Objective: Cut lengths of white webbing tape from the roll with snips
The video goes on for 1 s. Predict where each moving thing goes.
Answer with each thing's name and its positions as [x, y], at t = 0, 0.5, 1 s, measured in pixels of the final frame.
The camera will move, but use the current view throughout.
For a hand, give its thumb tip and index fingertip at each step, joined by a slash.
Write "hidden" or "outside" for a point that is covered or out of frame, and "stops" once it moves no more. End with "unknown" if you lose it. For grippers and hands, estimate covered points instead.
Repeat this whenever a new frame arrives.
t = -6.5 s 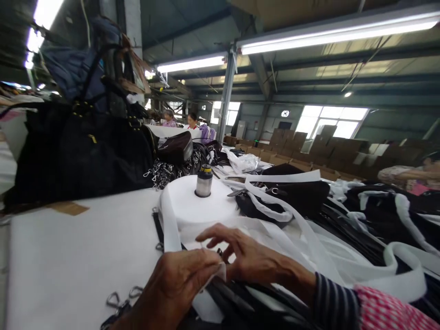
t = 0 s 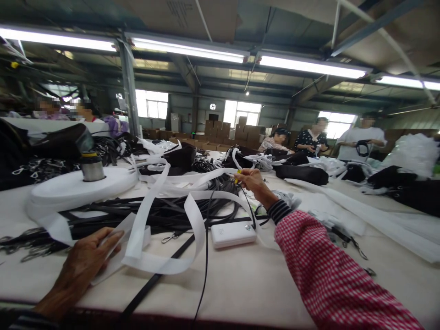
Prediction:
loose end of white webbing tape: [124, 240] [123, 242] [118, 250]
white power bank: [234, 234] [228, 235] [232, 251]
black cable with yellow tag: [238, 177] [206, 214] [206, 214]
left hand: [122, 233]/[120, 237] [123, 233]/[122, 237] [121, 240]/[117, 250]
right hand: [232, 173]/[238, 180] [241, 248]/[231, 222] [242, 266]/[234, 237]

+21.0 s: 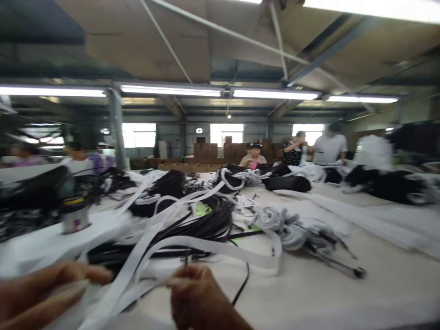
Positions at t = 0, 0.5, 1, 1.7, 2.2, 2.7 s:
loose end of white webbing tape: [155, 274] [135, 308] outside outside outside outside
dark thread snips: [186, 264] [171, 283] outside outside outside outside
right hand: [168, 287]/[173, 283] [126, 305]/[141, 313] outside outside outside outside

